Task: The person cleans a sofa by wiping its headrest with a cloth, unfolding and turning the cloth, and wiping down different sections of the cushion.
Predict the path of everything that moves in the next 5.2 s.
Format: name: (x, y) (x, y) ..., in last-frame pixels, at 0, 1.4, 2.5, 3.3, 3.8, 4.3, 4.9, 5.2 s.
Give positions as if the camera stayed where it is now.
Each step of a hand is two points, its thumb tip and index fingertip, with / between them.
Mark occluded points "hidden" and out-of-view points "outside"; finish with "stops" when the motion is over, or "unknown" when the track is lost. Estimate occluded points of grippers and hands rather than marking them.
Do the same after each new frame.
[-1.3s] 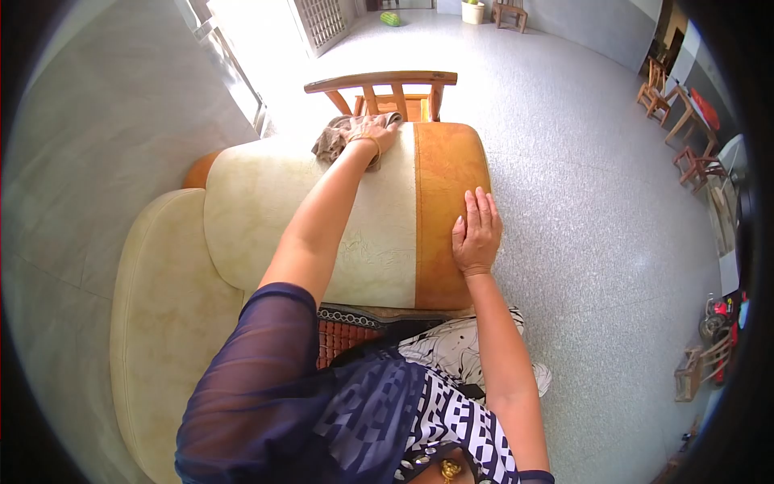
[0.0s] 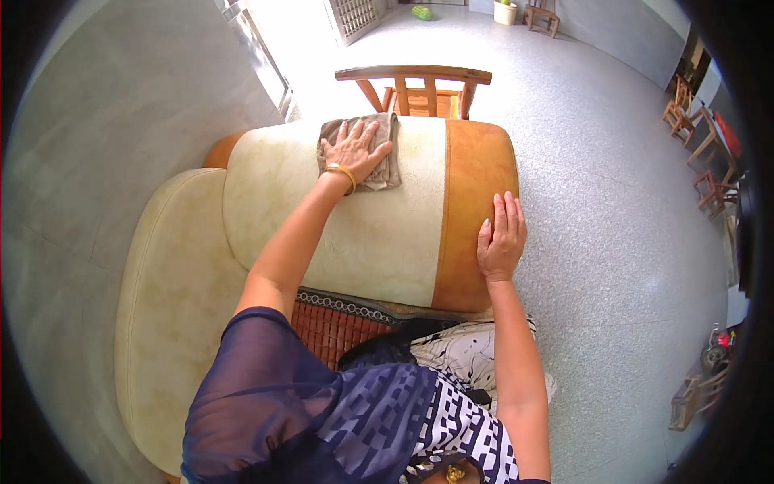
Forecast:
folded gray-brown cloth: (359, 151) (233, 149) (254, 151) (261, 186) (248, 181) (264, 192) (259, 203) (249, 208)
left hand: (391, 147)/(374, 123) (240, 130)/(224, 133) (264, 138)/(244, 136) (271, 171)/(246, 166) (255, 163)/(232, 165) (272, 175)/(245, 177) (261, 180)/(236, 187) (249, 186)/(226, 194)

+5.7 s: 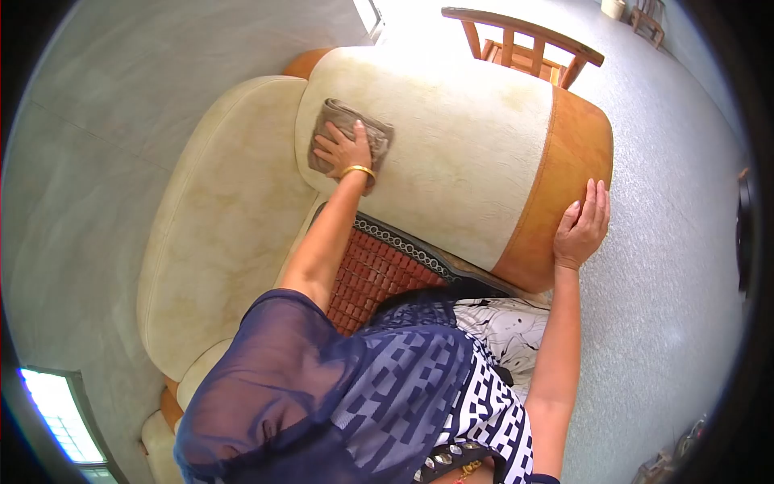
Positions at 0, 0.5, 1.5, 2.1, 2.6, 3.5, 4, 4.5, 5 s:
folded gray-brown cloth: (351, 143) (350, 159) (394, 164) (394, 99) (397, 64) (440, 88) (461, 155) (486, 109) (521, 86)
left hand: (360, 123)/(326, 124) (355, 142)/(324, 142) (408, 163)/(375, 139) (418, 96)/(400, 70) (423, 57)/(408, 44) (470, 93)/(459, 64) (483, 183)/(488, 137) (517, 122)/(512, 85) (553, 92)/(543, 72)

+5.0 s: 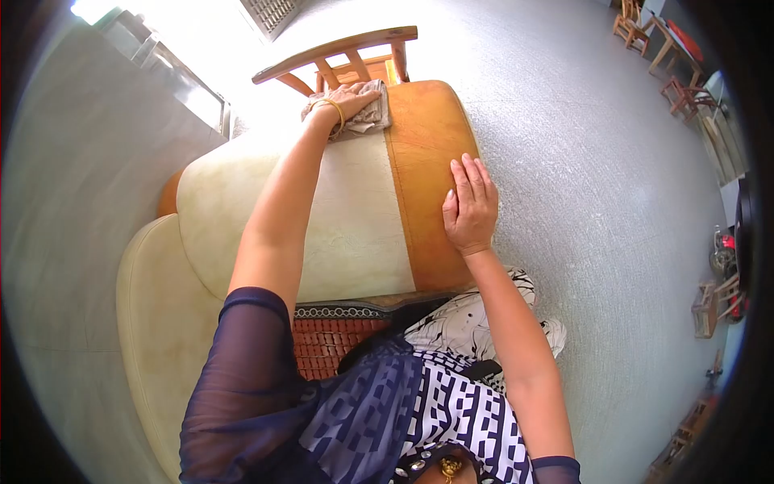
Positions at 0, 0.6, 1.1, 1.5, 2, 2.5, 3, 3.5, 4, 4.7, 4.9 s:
folded gray-brown cloth: (350, 110) (352, 121) (360, 189) (378, 264) (289, 240) (293, 215) (349, 191) (347, 125) (305, 138) (292, 216) (292, 213)
left hand: (379, 97)/(366, 82) (384, 113)/(369, 90) (394, 197)/(380, 154) (399, 290)/(398, 256) (305, 244)/(276, 214) (313, 207)/(286, 180) (381, 194)/(363, 151) (378, 109)/(361, 89) (322, 124)/(302, 108) (305, 193)/(283, 163) (319, 186)/(294, 156)
right hand: (454, 192)/(457, 162) (455, 192)/(458, 164) (456, 191)/(458, 162) (453, 190)/(457, 163) (453, 191)/(457, 163) (455, 190)/(456, 162) (454, 192)/(458, 162) (453, 191)/(455, 163) (455, 192)/(456, 163) (439, 182)/(447, 153) (407, 173)/(422, 138)

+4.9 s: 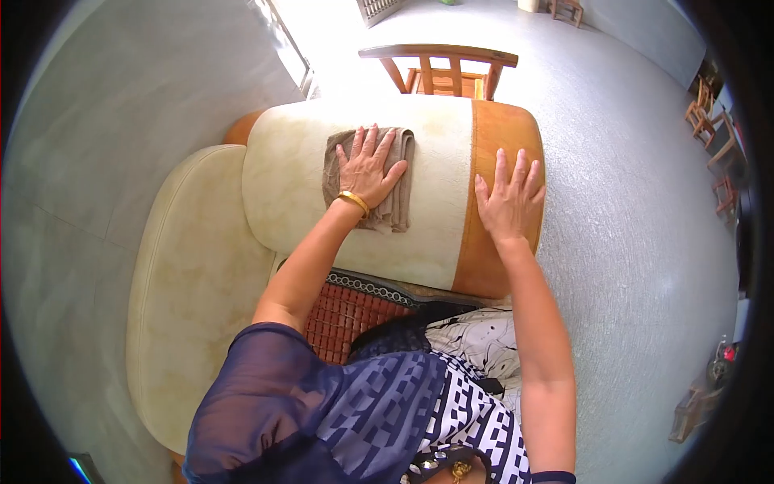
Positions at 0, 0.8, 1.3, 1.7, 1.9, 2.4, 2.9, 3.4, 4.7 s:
folded gray-brown cloth: (369, 179) (305, 141) (316, 185) (284, 179) (271, 171) (267, 172) (274, 200) (337, 227) (272, 130)
left hand: (402, 163)/(388, 130) (329, 119)/(312, 106) (345, 171)/(320, 143) (302, 158)/(279, 140) (286, 152)/(268, 134) (278, 151)/(259, 139) (265, 173)/(243, 183) (348, 213)/(315, 197) (291, 109)/(282, 99)

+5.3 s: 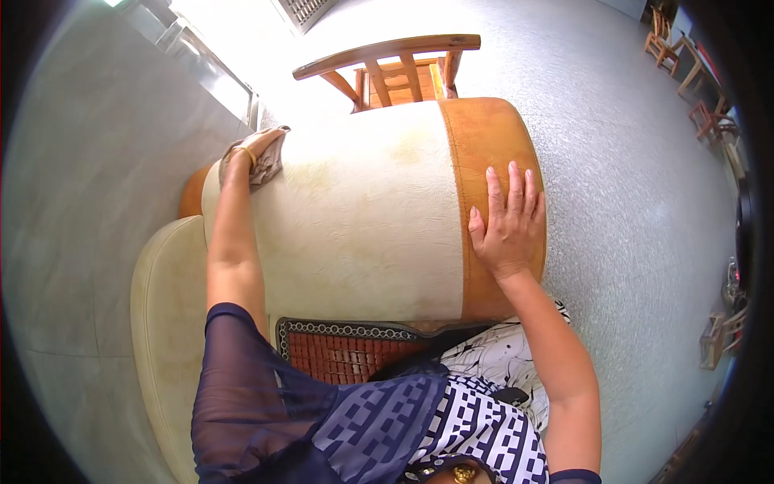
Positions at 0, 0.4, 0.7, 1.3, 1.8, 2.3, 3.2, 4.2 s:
folded gray-brown cloth: (255, 156) (326, 135) (372, 127) (396, 133) (436, 175) (436, 174) (487, 111) (520, 245)
left hand: (281, 130)/(280, 135) (368, 107)/(358, 111) (421, 102)/(408, 95) (446, 113)/(428, 90) (437, 127)/(425, 110) (306, 169)/(282, 152) unknown
right hand: (477, 211)/(494, 170) (478, 210)/(494, 171) (477, 210)/(495, 171) (476, 211)/(497, 174) (507, 212)/(508, 181) (391, 196)/(408, 144) (473, 87)/(490, 90) (529, 268)/(560, 235)

